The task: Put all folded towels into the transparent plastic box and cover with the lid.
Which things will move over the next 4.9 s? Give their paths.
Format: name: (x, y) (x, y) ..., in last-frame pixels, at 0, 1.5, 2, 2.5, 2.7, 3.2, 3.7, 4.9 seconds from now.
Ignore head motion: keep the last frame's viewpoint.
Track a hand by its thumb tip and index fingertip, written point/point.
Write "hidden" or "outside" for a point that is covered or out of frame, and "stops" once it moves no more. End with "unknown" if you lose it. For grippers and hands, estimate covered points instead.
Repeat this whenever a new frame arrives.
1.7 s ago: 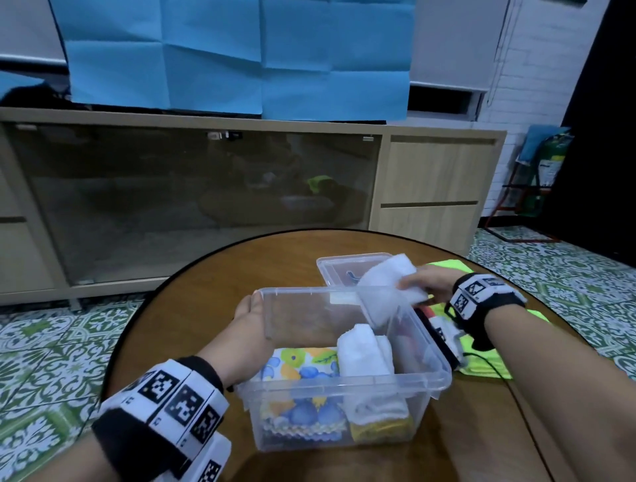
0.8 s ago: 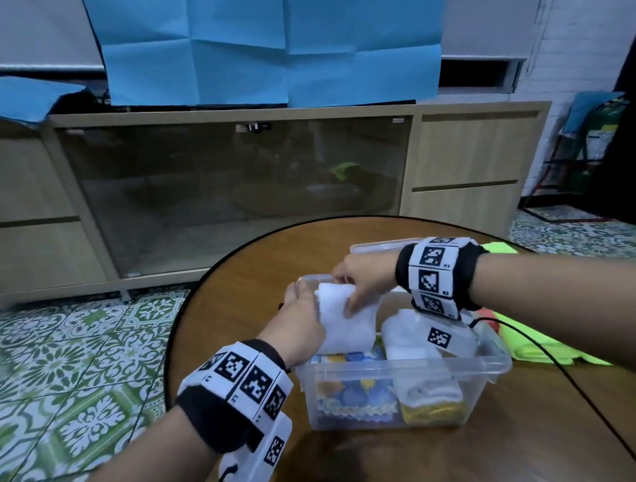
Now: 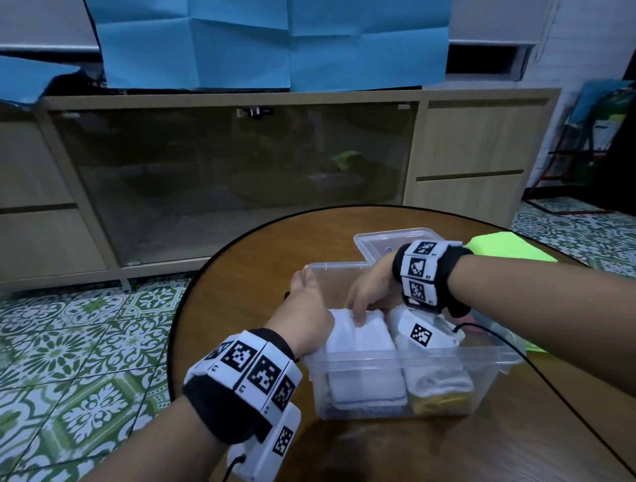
coral red folded towel: (521, 295) (521, 295) (521, 295) (476, 311) (497, 315) (576, 207) (496, 328) (318, 358)
left hand: (323, 307)/(304, 261) (319, 302)/(310, 263) (322, 306)/(311, 261) (321, 306)/(309, 262) (322, 306)/(310, 263) (317, 299)/(308, 257) (314, 289)/(301, 252) (318, 301)/(302, 254)
right hand: (362, 326)/(355, 334) (421, 218)/(425, 216) (464, 277)/(478, 291) (455, 287)/(457, 296) (457, 299)/(469, 309) (494, 184)/(468, 164) (435, 287)/(418, 288) (339, 314)/(342, 312)

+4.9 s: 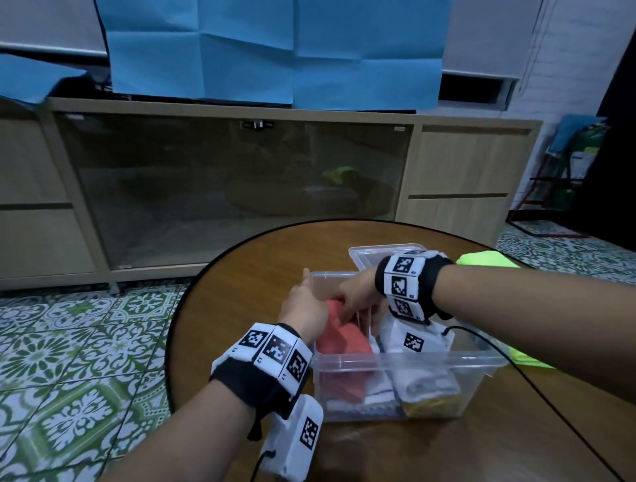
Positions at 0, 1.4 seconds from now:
right hand: (337, 323)/(340, 322) (355, 359)/(385, 362)

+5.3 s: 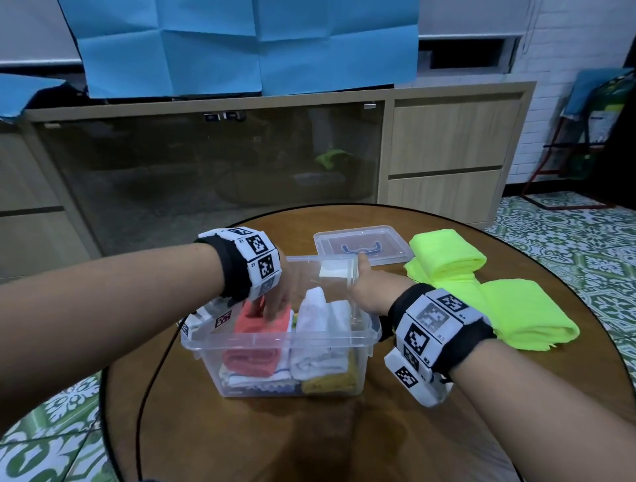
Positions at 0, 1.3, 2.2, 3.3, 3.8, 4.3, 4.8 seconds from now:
coral red folded towel: (258, 338) (239, 342) stops
neon yellow folded towel: (527, 312) hidden hidden (528, 318) (569, 269) (327, 237) (268, 244)
left hand: (269, 320)/(268, 322) (234, 293)/(223, 248) (238, 290)/(226, 248) (239, 292)/(234, 247) (240, 291)/(234, 246) (266, 245)/(260, 233) (271, 234)/(243, 210)
right hand: (360, 293)/(361, 249) (328, 319)/(302, 296) (341, 319)/(347, 321) (528, 310)/(543, 320) (558, 246)/(593, 270) (350, 220)/(338, 223) (298, 233)/(288, 237)

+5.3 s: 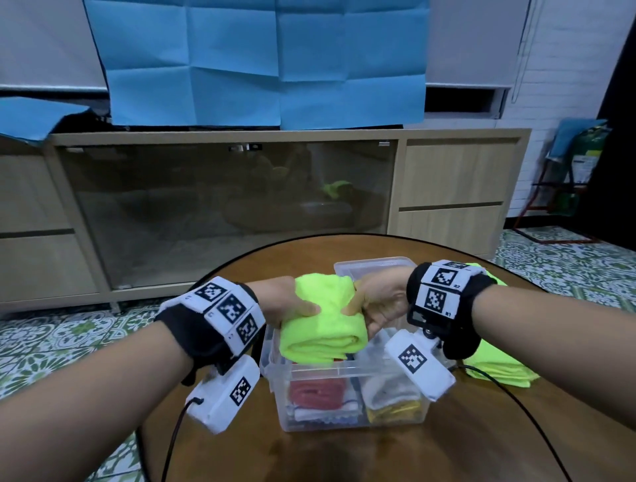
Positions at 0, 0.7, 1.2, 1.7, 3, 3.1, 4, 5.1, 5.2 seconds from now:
neon yellow folded towel: (322, 318) (316, 342) (309, 346) (318, 346) (326, 359) stops
neon yellow folded towel: (502, 363) (502, 363) (502, 363) (502, 363) (509, 340) (515, 316) (358, 323) (395, 355) (399, 354)
left hand: (322, 312)/(302, 303) (321, 344)/(312, 308) (315, 356)/(313, 310) (305, 346)/(322, 313) (324, 351)/(346, 327) (324, 347)/(347, 327) (313, 343)/(332, 344) (336, 354)/(352, 315) (341, 350)/(353, 308)
right hand: (346, 315)/(334, 322) (339, 324)/(340, 295) (327, 356)/(316, 323) (331, 344)/(336, 315) (500, 332)/(508, 329) (506, 301)/(504, 296) (366, 299)/(382, 294) (391, 370)/(371, 323) (393, 368)/(375, 317)

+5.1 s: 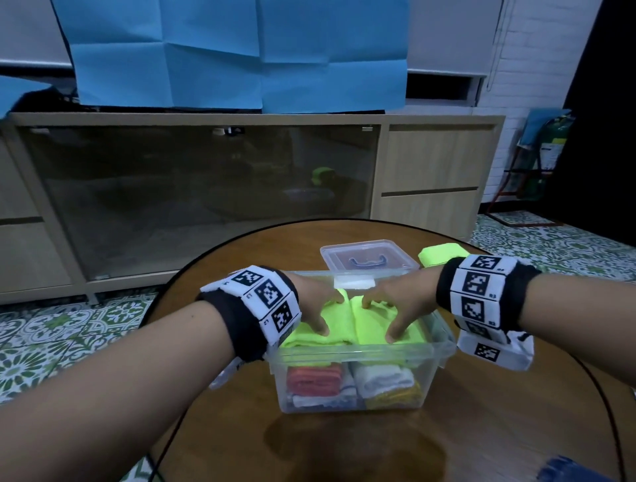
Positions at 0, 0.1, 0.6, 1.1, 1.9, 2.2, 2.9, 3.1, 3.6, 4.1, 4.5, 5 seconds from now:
neon yellow folded towel: (386, 325) (389, 324) (385, 299) (376, 304) (398, 311) stops
neon yellow folded towel: (443, 254) (443, 254) (443, 254) (443, 254) (448, 264) (448, 265) (425, 222) (389, 229) (393, 269) (388, 284) (385, 290) (383, 294)
left hand: (329, 328)/(342, 292) (333, 324)/(343, 286) (328, 307)/(340, 274) (329, 309)/(342, 275) (393, 319)/(394, 314) (394, 320)/(397, 316) (409, 211)/(405, 224) (399, 224)/(344, 210) (355, 290)/(351, 267) (338, 304)/(338, 272) (333, 310)/(338, 278) (322, 301)/(327, 277)
right hand: (381, 340)/(361, 299) (383, 338)/(364, 294) (381, 311)/(370, 275) (383, 310)/(373, 283) (463, 258)/(475, 268) (454, 261)/(475, 270) (439, 216)/(425, 210) (401, 228)/(397, 219) (407, 261)/(396, 234) (392, 272)/(367, 256) (383, 305)/(370, 278) (387, 294)/(372, 270)

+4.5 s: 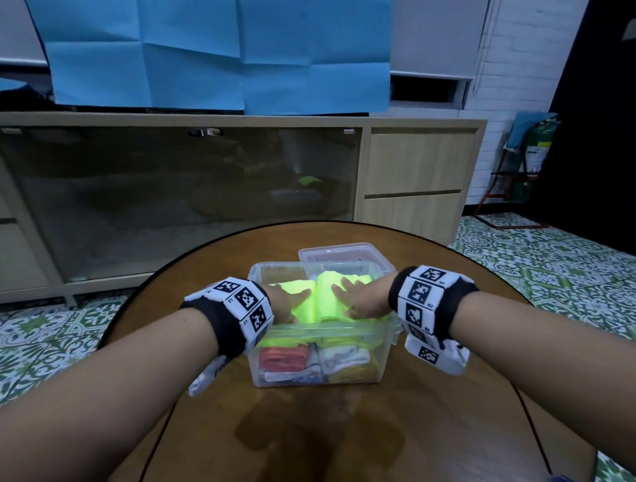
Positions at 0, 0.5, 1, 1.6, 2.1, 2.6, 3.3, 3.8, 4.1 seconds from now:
neon yellow folded towel: (420, 287) (420, 287) (420, 287) (420, 287) (415, 285) (410, 216) (287, 266) (290, 281) (294, 279)
left hand: (296, 316)/(304, 283) (286, 307)/(294, 282) (300, 303)/(303, 282) (360, 312)/(350, 300) (360, 315)/(352, 299) (332, 294)/(327, 289) (279, 254)/(267, 239) (278, 277)/(283, 280) (291, 254)/(288, 274)
right hand: (347, 311)/(337, 283) (353, 300)/(341, 275) (349, 295)/(340, 274) (454, 284)/(462, 290) (419, 294)/(443, 300) (420, 215)/(420, 210) (313, 266)/(309, 269) (315, 273)/(326, 261) (319, 274)/(328, 260)

